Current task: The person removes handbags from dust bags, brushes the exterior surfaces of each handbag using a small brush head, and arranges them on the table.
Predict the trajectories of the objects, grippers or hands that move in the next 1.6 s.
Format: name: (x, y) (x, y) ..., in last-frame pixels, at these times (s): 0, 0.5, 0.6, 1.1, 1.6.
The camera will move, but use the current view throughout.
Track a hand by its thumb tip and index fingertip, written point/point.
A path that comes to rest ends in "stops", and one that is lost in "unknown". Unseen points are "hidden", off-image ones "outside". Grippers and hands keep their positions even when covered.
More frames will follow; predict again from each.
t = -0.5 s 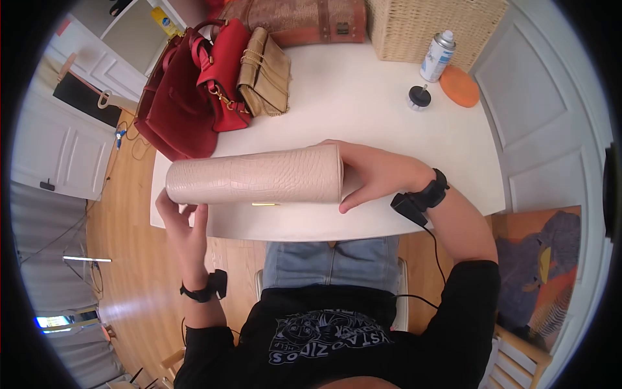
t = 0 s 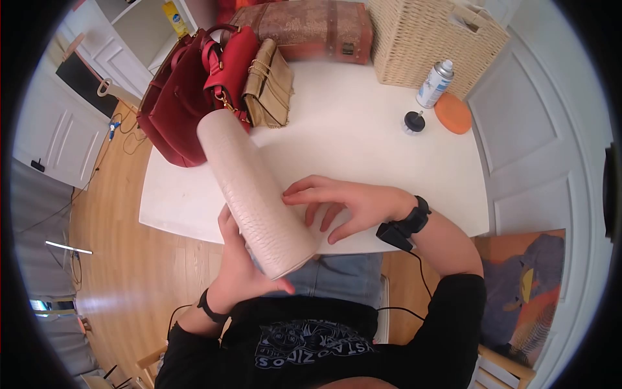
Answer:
pale pink crocodile-textured handbag: (255, 194) (248, 187) (241, 185) (221, 198) (107, 126)
left hand: (296, 277)/(241, 203) (248, 268)/(214, 220) (240, 259)/(193, 215) (179, 260)/(167, 233) (100, 162)/(91, 162)
right hand: (334, 245)/(285, 200) (324, 242)/(279, 207) (320, 236)/(277, 202) (342, 179)/(327, 177) (331, 170)/(324, 172)

